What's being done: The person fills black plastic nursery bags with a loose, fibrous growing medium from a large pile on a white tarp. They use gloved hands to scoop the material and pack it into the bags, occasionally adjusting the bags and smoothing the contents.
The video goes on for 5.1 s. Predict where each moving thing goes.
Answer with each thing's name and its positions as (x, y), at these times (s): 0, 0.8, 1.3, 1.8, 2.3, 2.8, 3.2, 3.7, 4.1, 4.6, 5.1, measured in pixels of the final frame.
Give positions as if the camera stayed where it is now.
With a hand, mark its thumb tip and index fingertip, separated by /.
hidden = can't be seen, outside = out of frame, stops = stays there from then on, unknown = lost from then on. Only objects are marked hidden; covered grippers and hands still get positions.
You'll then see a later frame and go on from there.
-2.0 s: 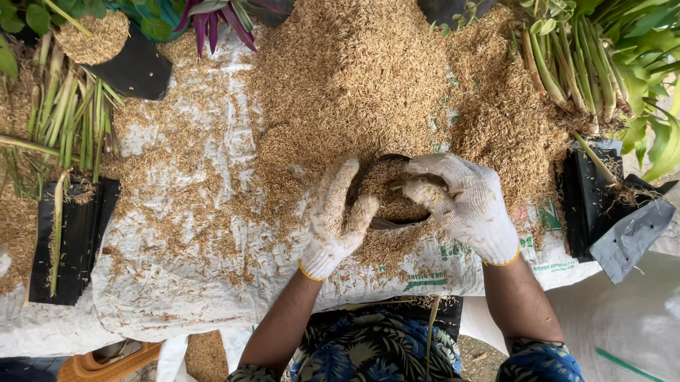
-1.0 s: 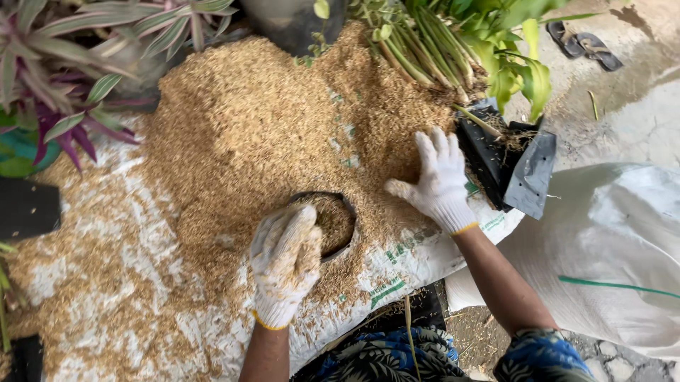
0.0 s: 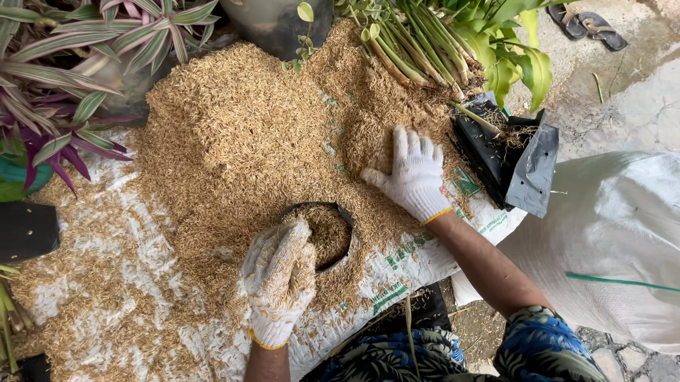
black plastic nursery bag with rice husks: (318, 236) (315, 236) (315, 235) (314, 235) (305, 240) (315, 234) (304, 252) (301, 259) (299, 258) (295, 265) (294, 266)
left hand: (304, 249)/(303, 231) (307, 251)/(301, 231) (308, 252)/(304, 232) (307, 253)/(304, 234) (296, 273)/(301, 231) (334, 265)/(297, 222) (303, 258)/(294, 231) (282, 235)/(290, 220) (286, 250)/(279, 218) (291, 242)/(290, 226) (278, 239)/(277, 225)
right hand: (362, 173)/(398, 127) (351, 181)/(383, 131) (352, 161)/(374, 109) (347, 173)/(349, 126) (350, 226)/(335, 173) (352, 226)/(337, 190) (356, 192)/(346, 171) (344, 146)/(320, 146) (296, 208)/(293, 174) (283, 195)/(278, 168) (304, 234)/(272, 173)

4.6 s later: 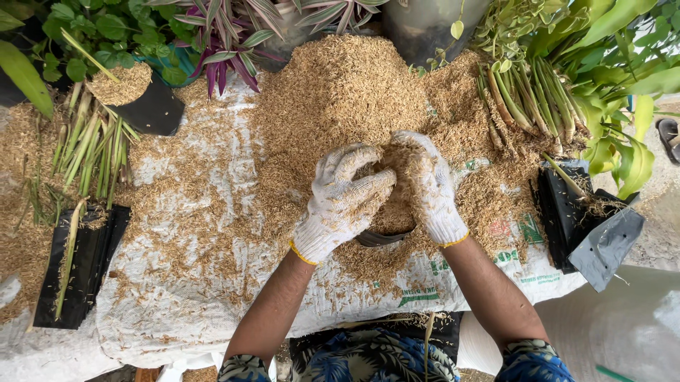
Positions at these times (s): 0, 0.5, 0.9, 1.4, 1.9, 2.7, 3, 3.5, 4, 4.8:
left hand: (389, 192)/(395, 177) (379, 185)/(386, 172) (383, 191)/(389, 173) (382, 191)/(387, 168) (384, 189)/(390, 158) (378, 189)/(363, 141) (373, 198)/(366, 157) (377, 190)/(372, 157) (381, 183)/(375, 159) (381, 180)/(375, 162)
right hand: (393, 155)/(393, 136) (391, 196)/(386, 138) (387, 212)/(379, 146) (387, 214)/(381, 140) (382, 216)/(381, 144) (390, 215)/(391, 140) (391, 197)/(382, 175) (389, 189)/(372, 174) (382, 195)/(371, 181) (384, 196)/(375, 186)

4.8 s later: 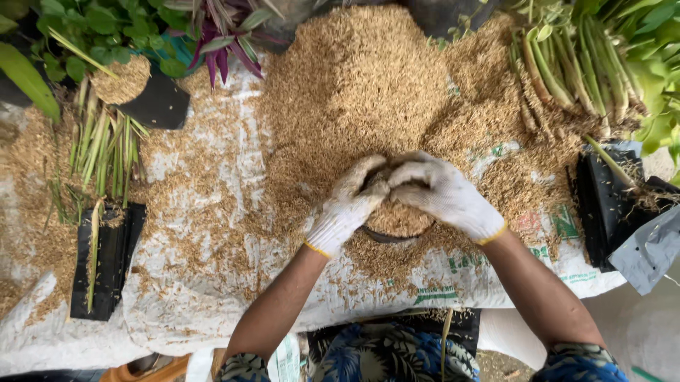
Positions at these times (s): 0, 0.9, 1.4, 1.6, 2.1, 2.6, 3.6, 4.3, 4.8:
left hand: (395, 173)/(388, 152) (387, 217)/(362, 183) (251, 154)/(265, 134) (271, 69)/(266, 58) (273, 99)/(279, 98) (346, 221)/(322, 171) (331, 176)/(348, 162) (350, 163)/(374, 143) (349, 167)/(379, 138)
right hand: (396, 195)/(386, 184) (396, 213)/(401, 184) (415, 236)/(423, 203) (420, 265)/(427, 236) (414, 223)/(422, 194) (409, 224)/(416, 192) (431, 197)/(429, 175) (405, 205)/(415, 171) (396, 208)/(398, 182)

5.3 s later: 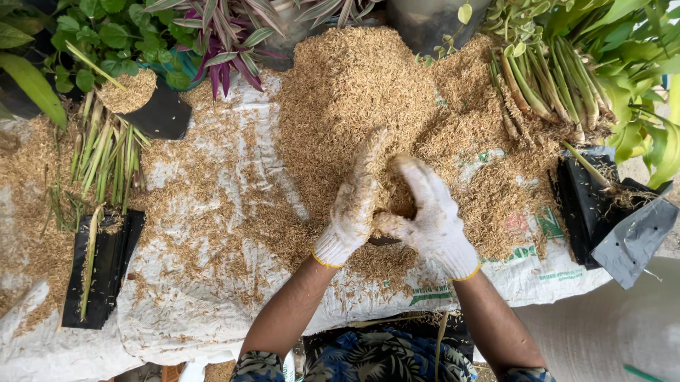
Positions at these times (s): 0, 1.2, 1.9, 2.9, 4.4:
left hand: (369, 178)/(376, 136) (398, 212)/(375, 166) (373, 193)/(365, 155) (381, 179)/(376, 150) (378, 191)/(366, 163)
right hand: (379, 223)/(400, 160) (383, 220)/(380, 183) (381, 215)/(381, 184) (387, 186)/(376, 173) (404, 189)/(398, 177)

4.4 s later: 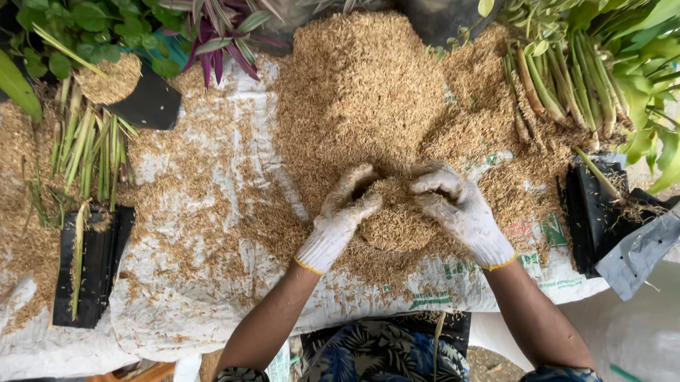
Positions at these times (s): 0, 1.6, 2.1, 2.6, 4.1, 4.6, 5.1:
left hand: (384, 199)/(372, 167) (393, 232)/(349, 185) (386, 216)/(346, 173) (349, 219)/(365, 179) (389, 192)/(384, 164) (396, 185)/(398, 163) (391, 199)/(382, 168)
right hand: (414, 202)/(407, 189) (402, 233)/(403, 209) (403, 233)/(402, 218) (397, 227)/(396, 214) (392, 199)/(382, 192) (402, 199)/(388, 190) (412, 213)/(400, 197)

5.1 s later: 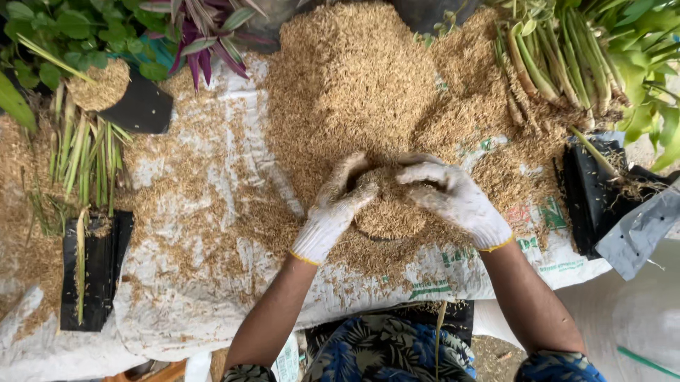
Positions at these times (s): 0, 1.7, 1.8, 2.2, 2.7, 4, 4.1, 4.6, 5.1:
left hand: (380, 188)/(371, 158) (362, 219)/(353, 191) (339, 230)/(375, 214) (378, 189)/(357, 155) (384, 185)/(374, 158) (358, 158)/(366, 153) (350, 165)/(353, 153) (373, 236)/(348, 191) (384, 237)/(346, 192)
right hand: (401, 200)/(388, 185) (387, 219)/(381, 207) (388, 218)/(382, 206) (394, 206)/(388, 192) (392, 196)/(388, 184) (385, 186)/(374, 176) (400, 169)/(390, 153) (417, 238)/(428, 211) (400, 241)/(404, 191)

